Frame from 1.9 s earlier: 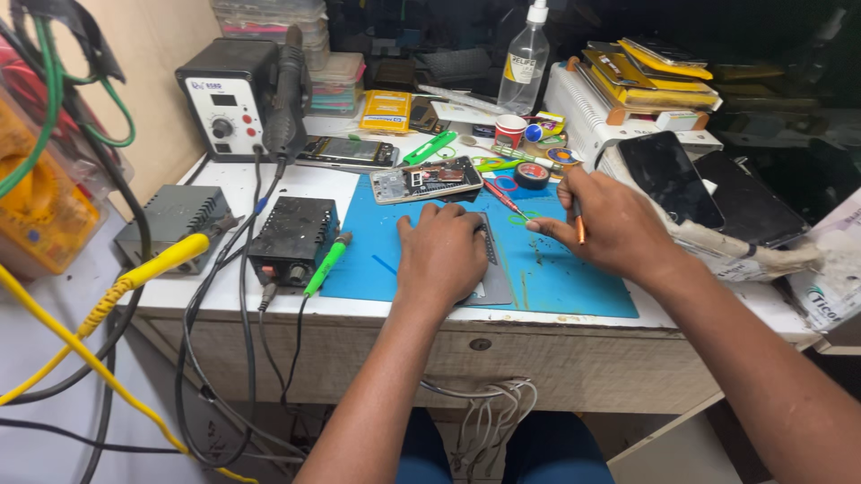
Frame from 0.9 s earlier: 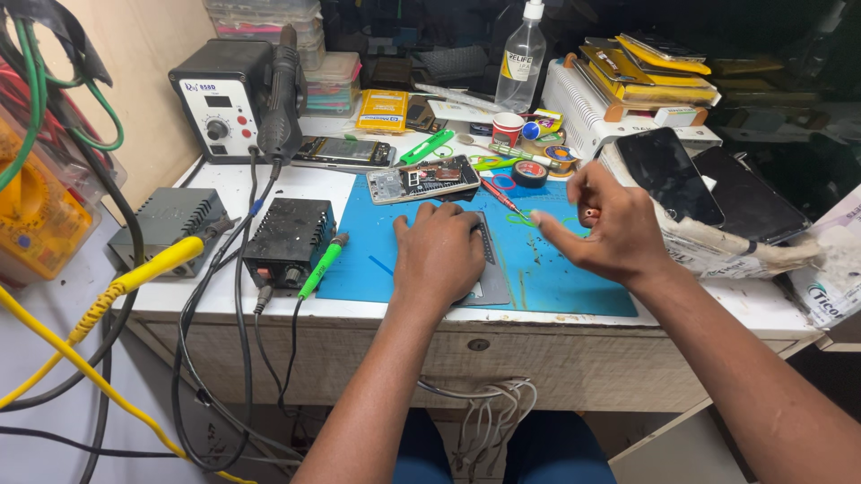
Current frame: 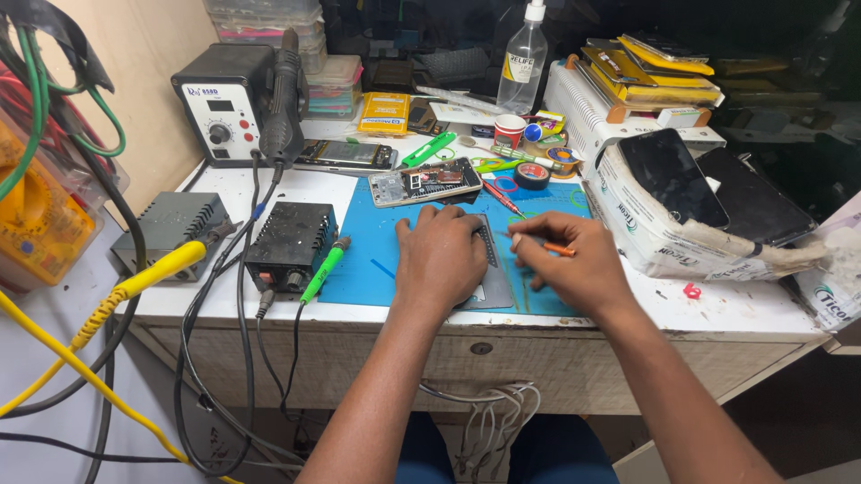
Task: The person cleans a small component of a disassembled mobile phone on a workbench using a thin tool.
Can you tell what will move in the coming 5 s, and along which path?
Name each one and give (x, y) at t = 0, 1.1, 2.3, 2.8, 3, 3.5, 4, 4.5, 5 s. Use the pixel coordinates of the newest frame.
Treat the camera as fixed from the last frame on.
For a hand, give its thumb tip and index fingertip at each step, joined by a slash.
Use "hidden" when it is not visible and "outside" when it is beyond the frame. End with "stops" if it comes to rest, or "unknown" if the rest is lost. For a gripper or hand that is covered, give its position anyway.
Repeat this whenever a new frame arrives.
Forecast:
right hand: (518, 244)/(511, 235) (515, 248)/(513, 247) stops

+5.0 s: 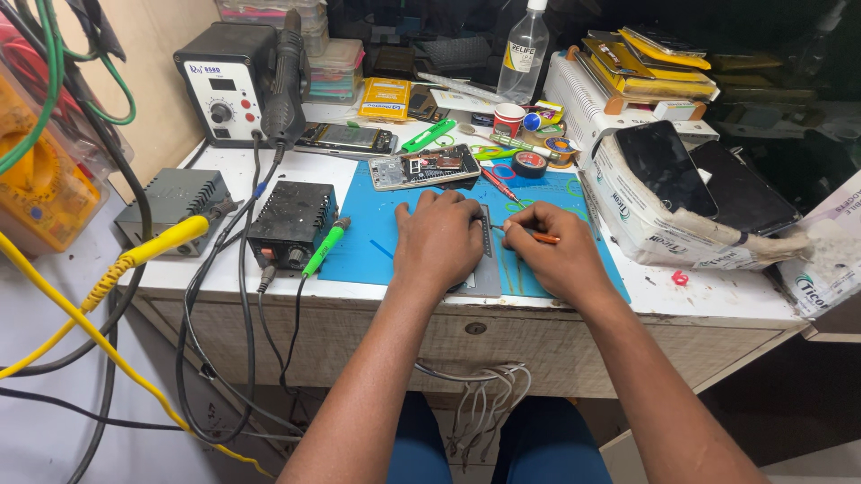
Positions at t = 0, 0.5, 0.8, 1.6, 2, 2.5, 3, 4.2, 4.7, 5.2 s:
thin orange-handled tool: (533, 235) (531, 234) (535, 237) (531, 232) (533, 232) (532, 231) (532, 233) (528, 215) (590, 204) (568, 199)
right hand: (508, 228)/(510, 232) (507, 233)/(510, 230) (508, 235)/(507, 227) (509, 231)/(508, 227) (511, 230)/(507, 228) (511, 228)/(507, 226) (510, 228)/(507, 228) (516, 225)/(520, 216) (556, 200)/(573, 197) (534, 199)/(533, 195)

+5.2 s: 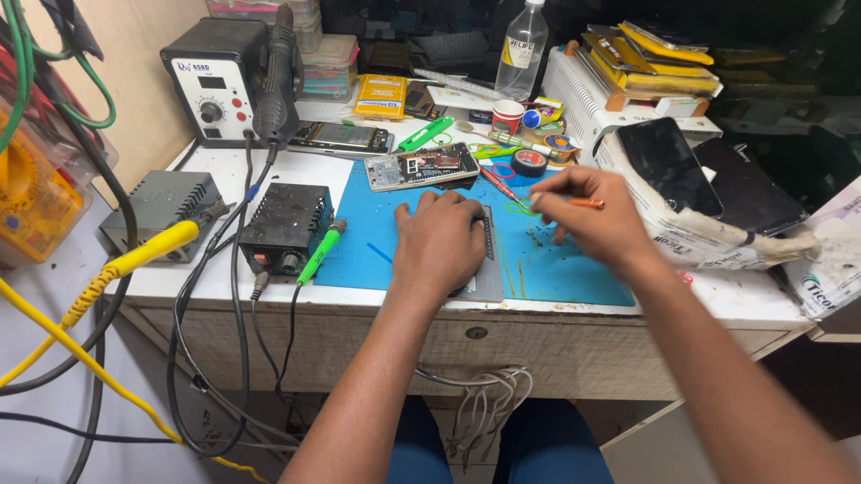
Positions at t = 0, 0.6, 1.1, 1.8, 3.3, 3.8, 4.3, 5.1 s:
thin orange-handled tool: (570, 200) (545, 228) (543, 227) (543, 227) stops
right hand: (536, 201)/(534, 196) (512, 225)/(516, 231) (515, 226)/(517, 230) (516, 223)/(520, 229) (514, 221)/(517, 226) stops

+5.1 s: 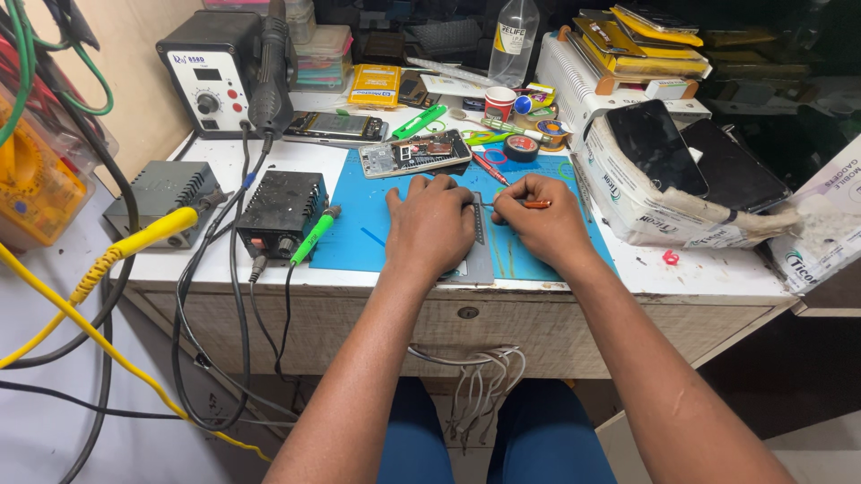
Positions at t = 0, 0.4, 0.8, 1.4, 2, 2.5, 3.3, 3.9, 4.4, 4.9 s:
thin orange-handled tool: (523, 204) (524, 202) (522, 204) (521, 203) (520, 200) (519, 201) (499, 197) (553, 199) (504, 209) (564, 199)
right hand: (498, 199)/(500, 205) (500, 196)/(504, 203) (497, 198)/(501, 204) (497, 198)/(501, 204) (497, 196)/(501, 201) (495, 197)/(499, 202) (485, 204)/(491, 195) (521, 208)/(530, 195) (488, 202)/(495, 191) (535, 189)/(559, 189)

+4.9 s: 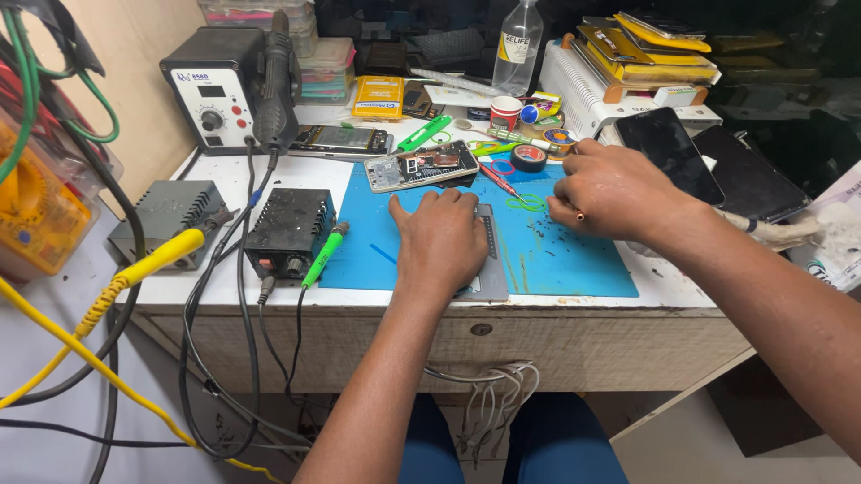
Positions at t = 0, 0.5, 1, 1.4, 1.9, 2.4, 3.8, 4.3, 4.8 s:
thin orange-handled tool: (577, 214) (539, 207) (533, 215) (543, 216) (538, 219) (538, 220) (537, 215) stops
right hand: (548, 204)/(572, 203) (513, 200)/(510, 190) (506, 212)/(505, 212) (515, 213)/(519, 218) (511, 216)/(515, 222) (509, 217)/(515, 223) (506, 211)/(512, 217) stops

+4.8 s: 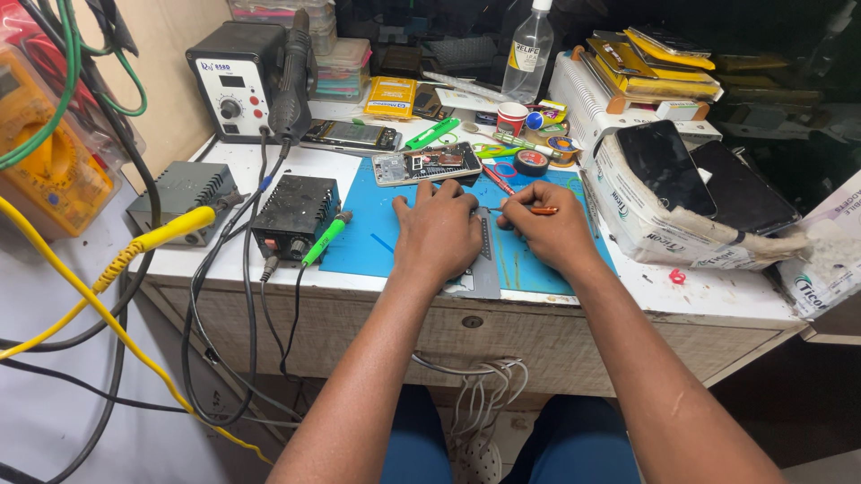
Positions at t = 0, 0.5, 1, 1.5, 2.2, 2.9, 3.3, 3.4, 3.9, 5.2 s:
thin orange-handled tool: (530, 210) (529, 210) (531, 208) (531, 209) (529, 208) (511, 196) (587, 201) (585, 185) (555, 221) (548, 240)
flat gray phone part: (483, 255) (483, 255) (483, 254) (483, 254) (484, 254) (481, 256) (482, 257) (483, 258) (476, 228) (463, 223)
left hand: (473, 223)/(472, 210) (474, 222)/(473, 209) (474, 222)/(473, 209) (473, 222)/(472, 209) (474, 222)/(472, 209) (475, 223)/(474, 210) (475, 222)/(472, 212) (486, 221)/(471, 215) (479, 244)/(495, 179) (495, 231)/(456, 203)
right hand: (503, 203)/(509, 210) (504, 205)/(510, 212) (503, 202)/(509, 211) (503, 203)/(508, 211) (507, 202)/(512, 208) (503, 203)/(513, 192) (553, 206)/(573, 196) (554, 172)/(556, 168) (527, 210)/(522, 213) (522, 232)/(523, 238)

